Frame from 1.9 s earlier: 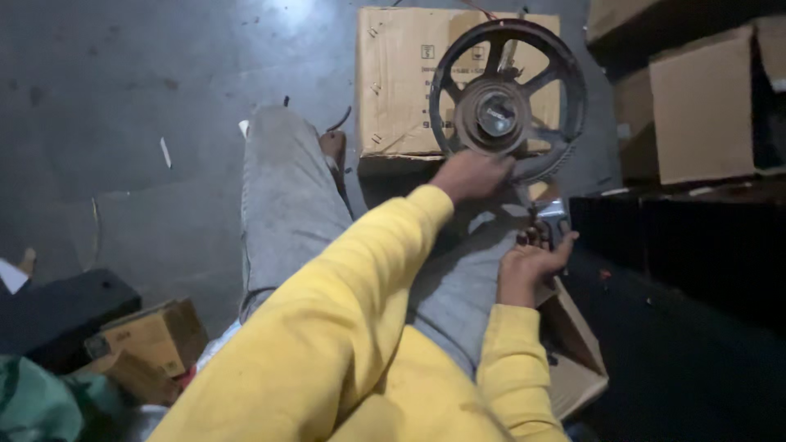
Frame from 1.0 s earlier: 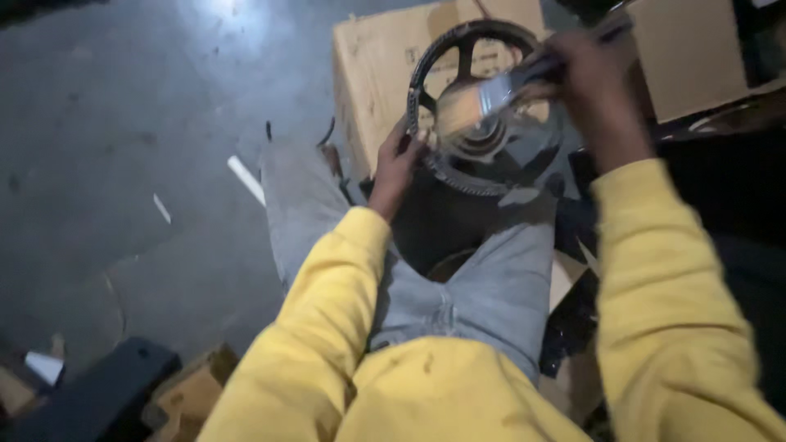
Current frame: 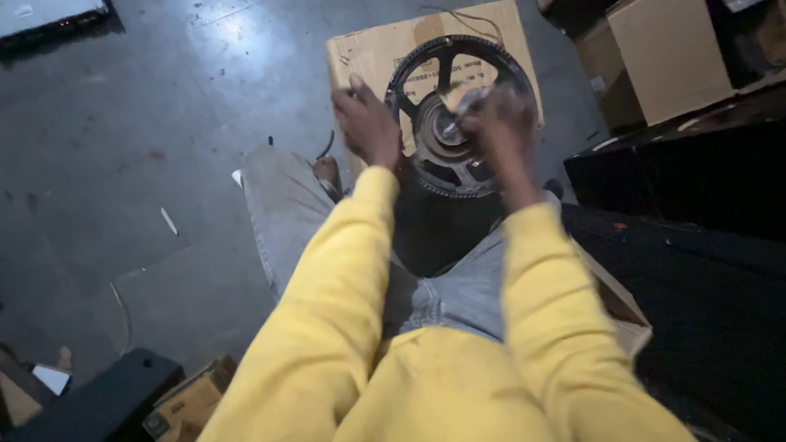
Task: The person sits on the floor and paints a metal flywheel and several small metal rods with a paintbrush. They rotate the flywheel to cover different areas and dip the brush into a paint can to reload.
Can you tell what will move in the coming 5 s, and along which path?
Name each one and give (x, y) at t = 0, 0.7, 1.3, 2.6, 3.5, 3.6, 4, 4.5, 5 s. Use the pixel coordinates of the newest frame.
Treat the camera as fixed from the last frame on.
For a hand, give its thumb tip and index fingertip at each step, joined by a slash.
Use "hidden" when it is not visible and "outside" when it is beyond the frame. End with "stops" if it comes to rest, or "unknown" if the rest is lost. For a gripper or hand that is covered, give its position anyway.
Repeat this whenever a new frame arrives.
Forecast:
round spoked metal wheel: (459, 118) (445, 126) (445, 129) (449, 125) (446, 131) (452, 120) (456, 127) (445, 131) (445, 131)
paintbrush with black handle: (481, 103) (503, 157) (677, 119) (507, 299) (470, 183) (605, 101) (578, 154) (564, 179) (537, 209)
small round black cap: (451, 129) (444, 131) (440, 137) (442, 133) (439, 146) (444, 130) (448, 136) (433, 144) (452, 138)
left hand: (363, 90)/(363, 103) (373, 121)/(371, 132) (379, 117)/(376, 126) (380, 116)/(379, 125) (385, 120)/(376, 123) (384, 119)/(377, 124) (386, 117)/(380, 127) (417, 136)/(420, 118) (444, 157)/(448, 147)
right hand: (501, 93)/(492, 98) (534, 147)/(513, 153) (616, 161)/(626, 141) (526, 266)/(479, 261) (493, 203)/(501, 195) (535, 202)/(545, 191) (519, 237)/(517, 226) (532, 212)/(518, 210) (515, 236)/(506, 241)

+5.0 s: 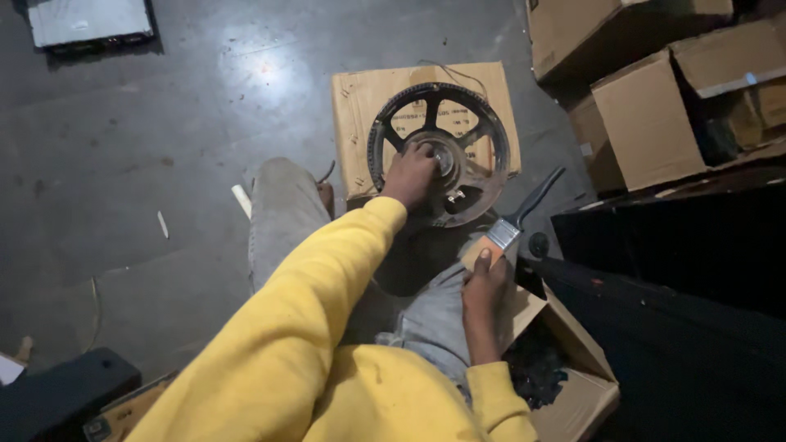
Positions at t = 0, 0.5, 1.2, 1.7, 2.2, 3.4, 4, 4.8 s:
round spoked metal wheel: (438, 155) (438, 155) (438, 155) (438, 155) (438, 155) (442, 155) (433, 135) (439, 155)
paintbrush with black handle: (508, 227) (509, 235) (517, 238) (518, 235) (525, 245) (477, 142) (472, 117) (414, 146)
small round black cap: (437, 161) (438, 162) (438, 156) (427, 151) (408, 111) hidden hidden hidden
left hand: (429, 176)/(433, 168) (440, 167)/(443, 160) (439, 164)/(438, 139) (422, 142)/(424, 139) (385, 106)/(392, 112) (380, 158)/(357, 134) (370, 133)/(349, 112) (373, 113)/(371, 98)
right hand: (487, 251)/(480, 257) (487, 257)/(481, 257) (497, 262)/(487, 268) (501, 254)/(489, 258) (485, 262)/(482, 259) (447, 143)/(444, 148) (454, 114)/(445, 118) (401, 139)/(399, 142)

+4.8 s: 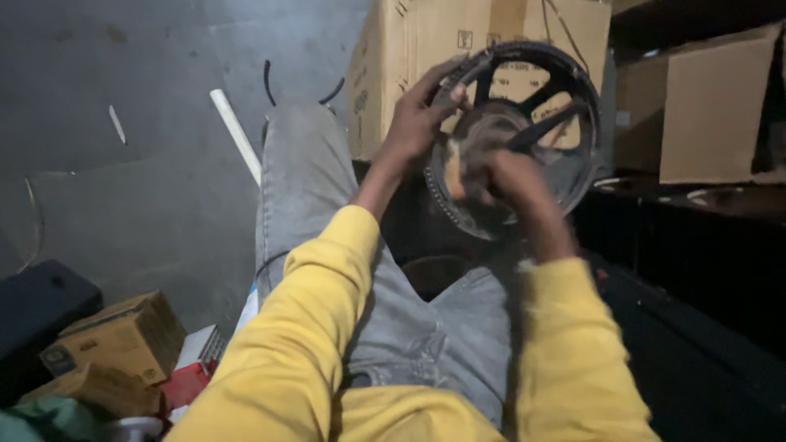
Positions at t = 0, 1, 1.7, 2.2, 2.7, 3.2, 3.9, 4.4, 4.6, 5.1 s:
round spoked metal wheel: (512, 139) (503, 144) (508, 141) (515, 141) (510, 136) (513, 144) (510, 145) (514, 163) (511, 156) (518, 159)
paintbrush with black handle: (504, 150) (572, 152) (586, 141) (582, 154) (574, 96) (505, 143) (590, 159) (531, 141) (501, 170) (540, 179)
left hand: (464, 90)/(463, 56) (452, 90)/(431, 103) (445, 113)/(431, 119) (444, 106)/(431, 115) (439, 106)/(430, 114) (441, 111)/(437, 119) (441, 113)/(437, 113) (438, 114)/(435, 120) (441, 111)/(435, 120) (447, 112)/(441, 121)
right hand: (489, 136)/(484, 136) (533, 166)/(538, 156) (558, 159)/(556, 159) (560, 144)/(569, 135) (558, 82)/(550, 82) (481, 153)/(484, 144) (584, 146)/(584, 144) (493, 143)/(494, 136) (488, 177)/(501, 157) (519, 180)/(521, 172)

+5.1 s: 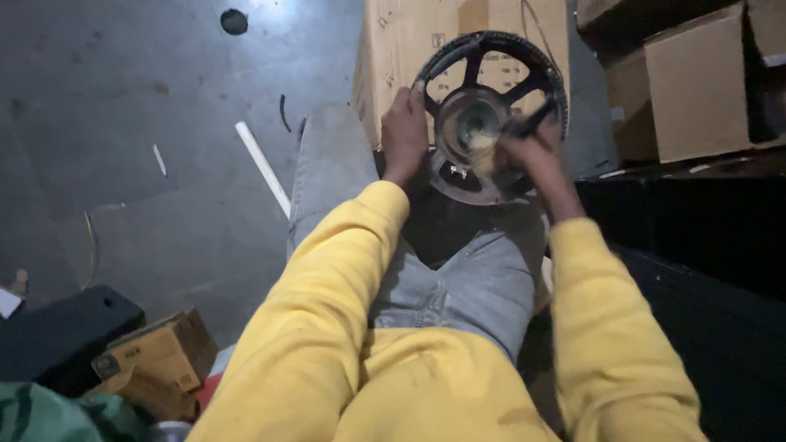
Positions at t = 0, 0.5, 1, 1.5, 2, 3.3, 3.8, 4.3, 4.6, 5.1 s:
round spoked metal wheel: (488, 119) (486, 123) (486, 117) (489, 126) (503, 116) (468, 114) (469, 132) (489, 161) (476, 147) (469, 142)
paintbrush with black handle: (511, 135) (557, 119) (567, 143) (555, 102) (561, 131) (500, 69) (504, 108) (472, 215) (591, 162) (533, 68)
left hand: (420, 85)/(418, 99) (425, 103)/(418, 85) (494, 132)/(503, 119) (494, 139)/(498, 114) (456, 56)/(438, 60) outside (391, 82)/(402, 99) (402, 106)/(411, 104) (391, 86)/(408, 99) (402, 91)/(404, 109)
right hand: (492, 136)/(494, 134) (545, 112)/(547, 103) (566, 129)/(568, 125) (545, 105)/(542, 114) (545, 118)/(539, 127) (496, 62)/(493, 55) (471, 100)/(468, 100) (471, 185)/(467, 171) (571, 151)/(570, 145) (520, 71)/(511, 59)

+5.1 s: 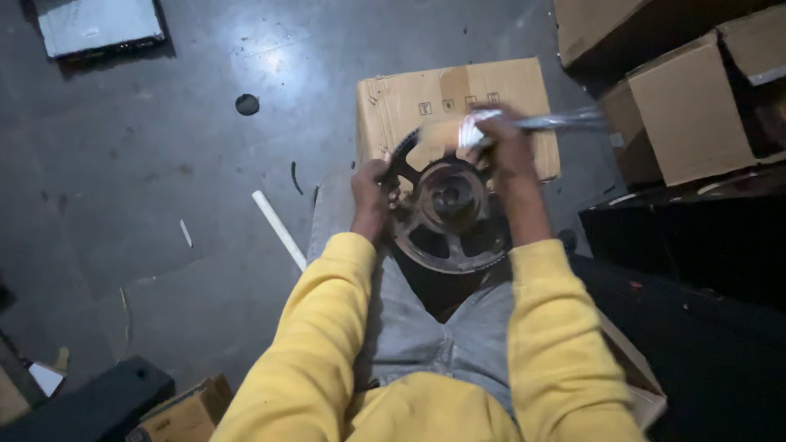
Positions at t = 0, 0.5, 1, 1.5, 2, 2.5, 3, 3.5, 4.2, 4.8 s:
round spoked metal wheel: (452, 196) (450, 195) (454, 191) (454, 193) (456, 204) (437, 159) (460, 175) stops
paintbrush with black handle: (494, 128) (461, 125) (445, 186) (428, 220) (469, 264) (542, 321) (546, 280) (551, 275) (557, 283) (542, 281)
left hand: (385, 161)/(389, 176) (359, 154)/(384, 164) (350, 152)/(382, 161) (355, 154)/(386, 163) (373, 147)/(392, 167) (334, 151)/(360, 167) (498, 207)/(480, 194) (503, 212)/(497, 205) (502, 206)/(497, 187) (502, 205)/(505, 186)
right hand: (482, 132)/(474, 122) (456, 145)/(460, 141) (435, 185)/(432, 182) (421, 249)/(414, 233) (448, 269)/(448, 236) (524, 309)/(530, 294) (538, 264)/(548, 256) (545, 258)/(549, 247) (561, 264)/(553, 259) (547, 265)/(534, 261)

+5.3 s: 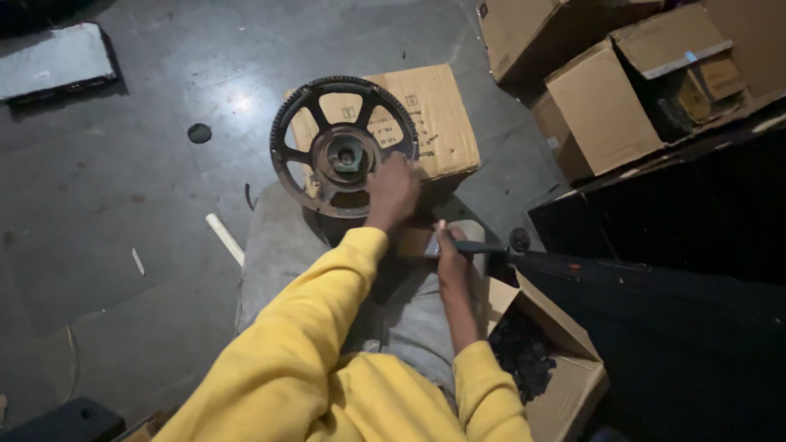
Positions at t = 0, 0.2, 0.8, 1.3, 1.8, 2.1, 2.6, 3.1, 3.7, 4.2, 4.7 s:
paintbrush with black handle: (445, 246) (442, 243) (443, 241) (498, 156) (476, 109) (481, 114) (464, 125) (540, 104) (390, 100) (510, 98) (459, 116)
thin dark curved strip: hidden hidden (408, 148) (402, 84) (420, 70) (429, 75) (396, 56) (337, 54) (361, 57) (357, 70) (389, 98)
left hand: (416, 170)/(403, 162) (425, 163)/(413, 162) (415, 127)/(413, 138) (393, 59)/(419, 54) (399, 79)/(407, 69) (417, 94)/(410, 89) (385, 61)/(382, 57) (304, 26)/(328, 26) (326, 48)/(335, 35) (345, 63)/(366, 56) (371, 94)/(382, 79)
right hand: (443, 226)/(433, 232) (436, 226)/(431, 239) (443, 225)/(435, 238) (497, 117)/(485, 129) (430, 75)/(435, 60) (439, 75)/(453, 73) (410, 108)/(423, 99) (498, 104)/(518, 68) (381, 129)/(389, 110) (529, 60)/(498, 62) (398, 130)/(402, 131)

